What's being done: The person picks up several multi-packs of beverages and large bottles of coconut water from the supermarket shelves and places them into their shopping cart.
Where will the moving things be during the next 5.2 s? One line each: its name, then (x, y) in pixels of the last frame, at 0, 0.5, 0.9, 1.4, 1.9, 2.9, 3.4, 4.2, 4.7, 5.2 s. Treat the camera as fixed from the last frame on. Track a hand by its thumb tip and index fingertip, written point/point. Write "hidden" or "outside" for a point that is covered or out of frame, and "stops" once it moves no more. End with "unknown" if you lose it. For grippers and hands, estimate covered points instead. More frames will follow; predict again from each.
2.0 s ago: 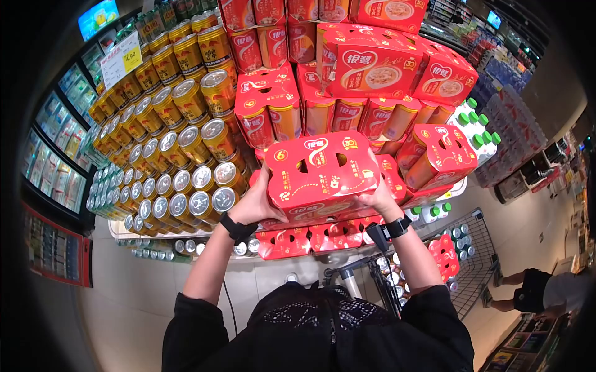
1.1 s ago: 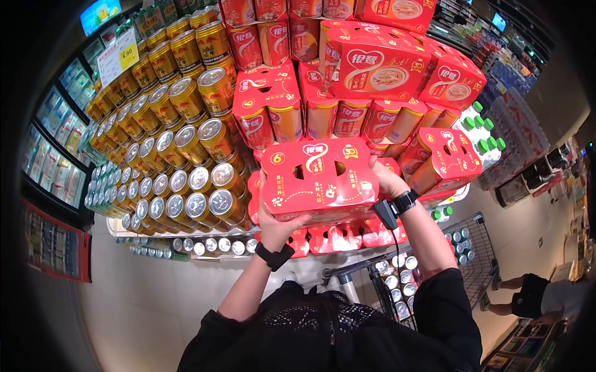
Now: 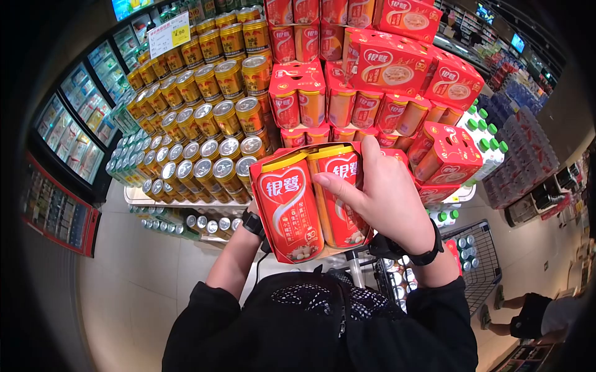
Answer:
red six-pack of canned porridge: (312, 200) (319, 193) (329, 150) (318, 143) (321, 153) (317, 143) (325, 148) (323, 147) (326, 158) (421, 232)
left hand: (269, 170)/(300, 160) (261, 169)/(292, 162) (264, 147)/(298, 148) (254, 144)/(298, 143) (278, 159)/(318, 161) (279, 169)/(269, 139) (307, 170)/(280, 135) (269, 134)/(285, 131) (270, 144)/(283, 138) (374, 174)/(391, 175)
right hand: (319, 180)/(363, 163) (330, 162)/(363, 154) (347, 106)/(345, 104) (311, 50)/(314, 69) (375, 74)/(321, 79) (373, 192)/(366, 101) (366, 188)/(363, 131) (391, 152)/(375, 140) (385, 161)/(375, 149) (470, 281)/(465, 247)

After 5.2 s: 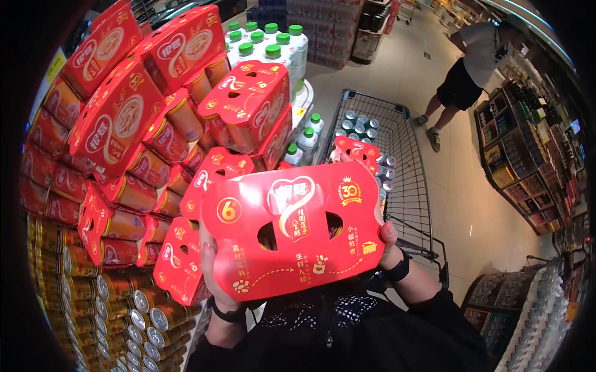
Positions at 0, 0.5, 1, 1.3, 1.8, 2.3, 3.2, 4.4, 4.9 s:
red six-pack of canned porridge: (293, 231) (360, 174) (347, 201) (339, 202) (340, 209) (339, 213) (343, 209) (339, 23) (339, 23)
wire shopping cart: (386, 181) (386, 181) (386, 181) (386, 181) (386, 181) (386, 181) (386, 181) (370, 185) (380, 158)
left hand: (200, 243)/(216, 209) (350, 137)/(356, 131) (336, 173)/(338, 168) (325, 178)/(327, 173) (325, 181)/(326, 177) (333, 178)/(332, 183) (357, 190)/(349, 176) (356, 279)/(348, 266) (384, 241)/(373, 231)
right hand: (394, 221)/(351, 169) (430, 156)/(412, 149) (392, 179)/(383, 175) (383, 182)/(378, 178) (376, 190)/(375, 183) (369, 193)/(367, 188) (391, 174)/(385, 171) (395, 279)/(409, 276) (415, 241)/(429, 237)

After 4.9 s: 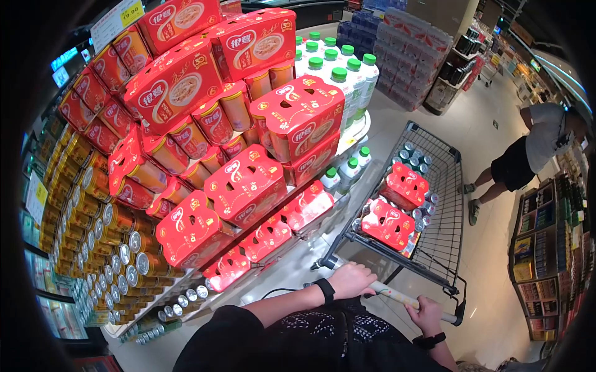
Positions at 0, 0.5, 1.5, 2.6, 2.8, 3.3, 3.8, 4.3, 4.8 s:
wire shopping cart: (408, 214) (438, 180) (439, 129) (412, 87) (406, 80) (395, 79) (390, 78) (401, 55) (401, 55)
green-capped coconut water bottle: (365, 84) (365, 84) (365, 84) (365, 84) (365, 84) (365, 84) (357, 89) (368, 87) (399, 61)
left hand: (373, 294)/(367, 281) (433, 244)/(425, 235) (451, 172)/(443, 167) (439, 117)/(433, 115) (433, 108)/(428, 106) (399, 72)/(391, 65) (366, 93)/(358, 96) (380, 94)/(365, 93) (403, 62)/(385, 67)
right hand: (405, 306)/(419, 308) (455, 254)/(466, 252) (470, 179)/(478, 178) (455, 121)/(458, 116) (447, 112)/(451, 107) (438, 100)/(440, 95) (436, 98)/(438, 94) (394, 80)/(379, 71) (407, 56)/(377, 50)

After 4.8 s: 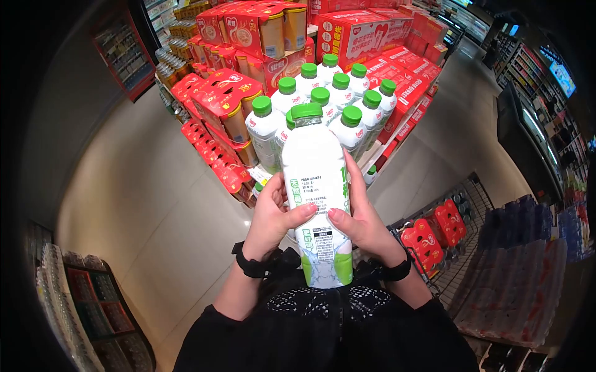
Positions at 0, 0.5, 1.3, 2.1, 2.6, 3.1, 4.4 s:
green-capped coconut water bottle: (318, 197) (333, 199) (363, 180) (329, 248) (389, 178) (411, 136) (393, 160)
left hand: (314, 206)/(302, 172) (320, 208)/(306, 179) (340, 282)/(332, 216) (309, 234)/(295, 203) (344, 257)/(328, 199) (369, 193)/(352, 119) (342, 238)/(351, 179)
right hand: (326, 212)/(345, 150) (350, 211)/(342, 159) (409, 201)/(351, 158) (332, 257)/(332, 204) (439, 187)/(373, 140) (471, 92)/(407, 70) (429, 191)/(386, 119)

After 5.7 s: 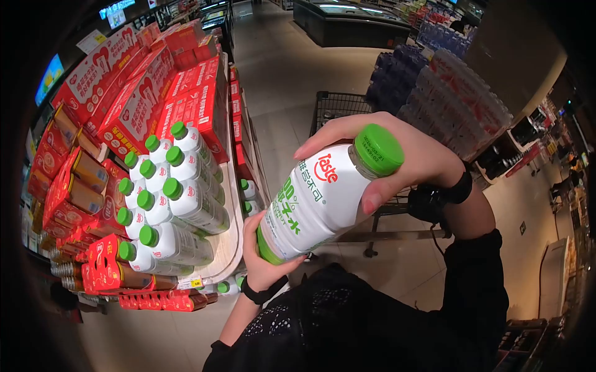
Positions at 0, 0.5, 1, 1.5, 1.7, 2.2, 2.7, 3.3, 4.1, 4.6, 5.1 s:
wire shopping cart: (359, 177) (359, 177) (355, 161) (346, 158) (346, 156) (347, 154) (337, 175) stops
green-capped coconut water bottle: (321, 197) (431, 108) (393, 95) (366, 121) (361, 125) stops
green-capped coconut water bottle: (177, 246) (177, 246) (177, 246) (177, 246) (177, 246) (177, 246) (177, 246) (184, 229) (204, 261) (173, 268) (192, 259)
left hand: (303, 257)/(265, 213) (375, 183)/(361, 143) (328, 227)/(304, 204) (327, 229)/(303, 203) (327, 227)/(303, 202) (329, 223)/(306, 199) (254, 261)/(233, 248) (220, 289)/(202, 276) (235, 290)/(213, 241) (241, 293)/(177, 254) (253, 308)/(214, 253)
right hand: (357, 217)/(307, 161) (437, 123)/(438, 97) (391, 91)/(396, 85) (363, 121)/(366, 113) (359, 126)/(362, 118) (351, 87)/(354, 83) (214, 175)/(200, 163) (177, 213)/(176, 196) (132, 202)/(169, 178) (115, 233)/(129, 203) (128, 175)/(145, 181)

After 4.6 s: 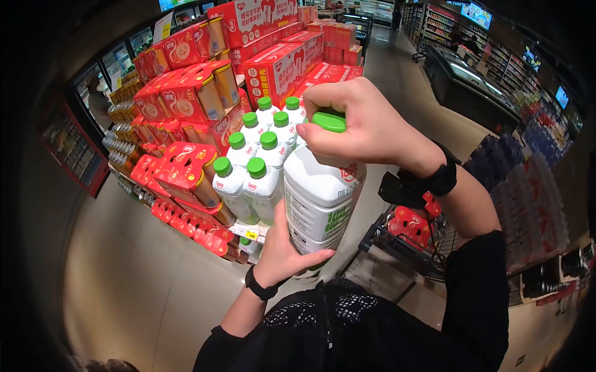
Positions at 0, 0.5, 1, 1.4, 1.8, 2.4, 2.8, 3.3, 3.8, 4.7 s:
green-capped coconut water bottle: (321, 193) (336, 199) (324, 198) (322, 189) (342, 200) (327, 192) (339, 189) (347, 194) (331, 189) (346, 205)
left hand: (331, 254)/(295, 193) (332, 272)/(318, 214) (322, 271)/(305, 213) (320, 258)/(282, 206) (320, 278)/(320, 221) (296, 238)/(317, 214) (297, 190)/(351, 199) (315, 210)/(343, 207) (334, 253)/(322, 218) (339, 283)/(322, 227)
right hand: (304, 133)/(324, 124) (330, 107)/(327, 121) (303, 113)/(308, 125) (319, 120)/(327, 122) (332, 111)/(327, 122) (318, 96)/(312, 108) (333, 125)/(321, 134) (343, 124)/(332, 133) (349, 183)/(345, 146) (376, 226)/(324, 192)

